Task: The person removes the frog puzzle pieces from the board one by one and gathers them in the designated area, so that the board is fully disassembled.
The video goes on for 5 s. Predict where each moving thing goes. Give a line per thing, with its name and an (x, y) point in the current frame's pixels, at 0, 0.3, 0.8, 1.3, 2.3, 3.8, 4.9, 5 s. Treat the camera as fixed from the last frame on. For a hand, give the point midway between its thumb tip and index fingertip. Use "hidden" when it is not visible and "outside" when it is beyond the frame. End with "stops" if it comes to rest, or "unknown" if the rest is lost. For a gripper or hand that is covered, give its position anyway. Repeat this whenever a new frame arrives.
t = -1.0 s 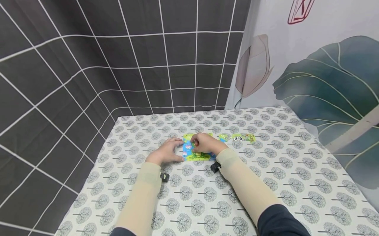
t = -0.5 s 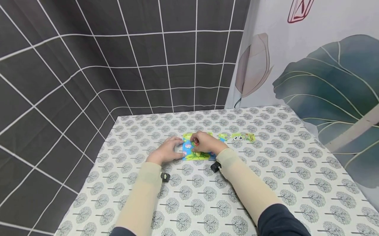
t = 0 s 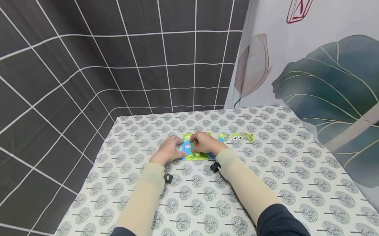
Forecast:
blue puzzle piece with pink lotus: (188, 146) (188, 146) (187, 145) (188, 144) (198, 142) (221, 147) stops
right hand: (193, 148) (193, 148) (194, 145) (196, 145) (204, 142) (229, 146) stops

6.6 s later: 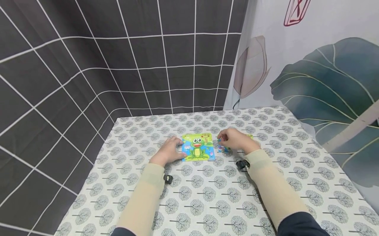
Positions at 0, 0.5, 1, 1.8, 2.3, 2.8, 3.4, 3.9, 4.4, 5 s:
frog mouth puzzle piece: (197, 147) (197, 147) (197, 147) (197, 147) (197, 147) (197, 146) (197, 146) (197, 146) (198, 144) (206, 142)
right hand: (221, 142) (204, 143) (201, 147) (201, 146) (201, 146) (202, 145) (203, 144) (204, 144) (204, 142) (210, 139)

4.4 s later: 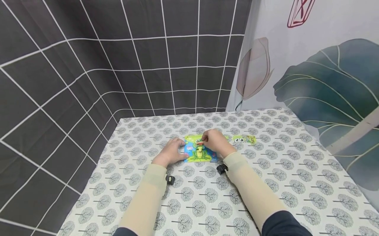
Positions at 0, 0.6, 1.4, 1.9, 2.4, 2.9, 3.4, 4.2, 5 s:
frog mouth puzzle piece: (200, 145) (208, 143) (221, 144) (232, 146) (240, 149) (240, 150) (241, 151) (241, 150) hidden
right hand: (206, 143) (212, 140) (227, 140) (239, 143) (246, 147) (246, 149) (247, 149) (246, 148) (223, 145)

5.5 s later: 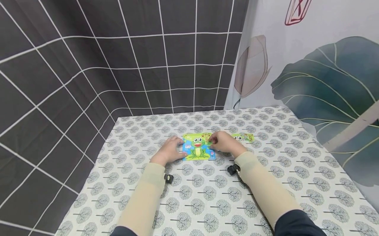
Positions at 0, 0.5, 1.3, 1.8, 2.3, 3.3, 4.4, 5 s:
blue and green puzzle piece: (207, 146) (207, 146) (207, 146) (207, 146) (207, 144) (207, 143) (225, 142) (238, 143)
left hand: (188, 149) (194, 150) (204, 156) (206, 158) stops
right hand: (211, 145) (211, 146) (212, 146) (212, 146) (212, 142) (213, 141) (232, 139) (246, 140)

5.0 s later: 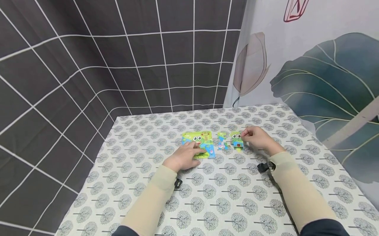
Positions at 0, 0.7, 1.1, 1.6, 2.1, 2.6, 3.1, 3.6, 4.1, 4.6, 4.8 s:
blue and green puzzle piece: (237, 142) (248, 145) stops
left hand: (206, 158) (206, 158) (207, 158) (206, 158) (206, 156) (197, 149) (187, 149) stops
right hand: (245, 138) (256, 142) (258, 142) (258, 143) (258, 142) (250, 140) (230, 139) (207, 142) (195, 146) (193, 151) (194, 153)

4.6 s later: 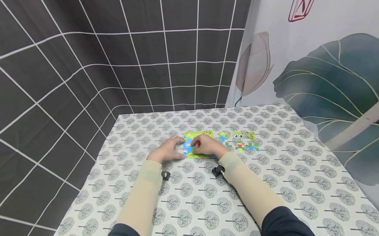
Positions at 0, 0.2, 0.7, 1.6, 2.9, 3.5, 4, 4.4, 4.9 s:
lily pad corner puzzle piece: (189, 152) (189, 152) (190, 151) (190, 149) (209, 149) (222, 153) (225, 156) stops
right hand: (194, 151) (195, 152) (195, 153) (196, 149) (215, 147) (228, 153) (232, 156) stops

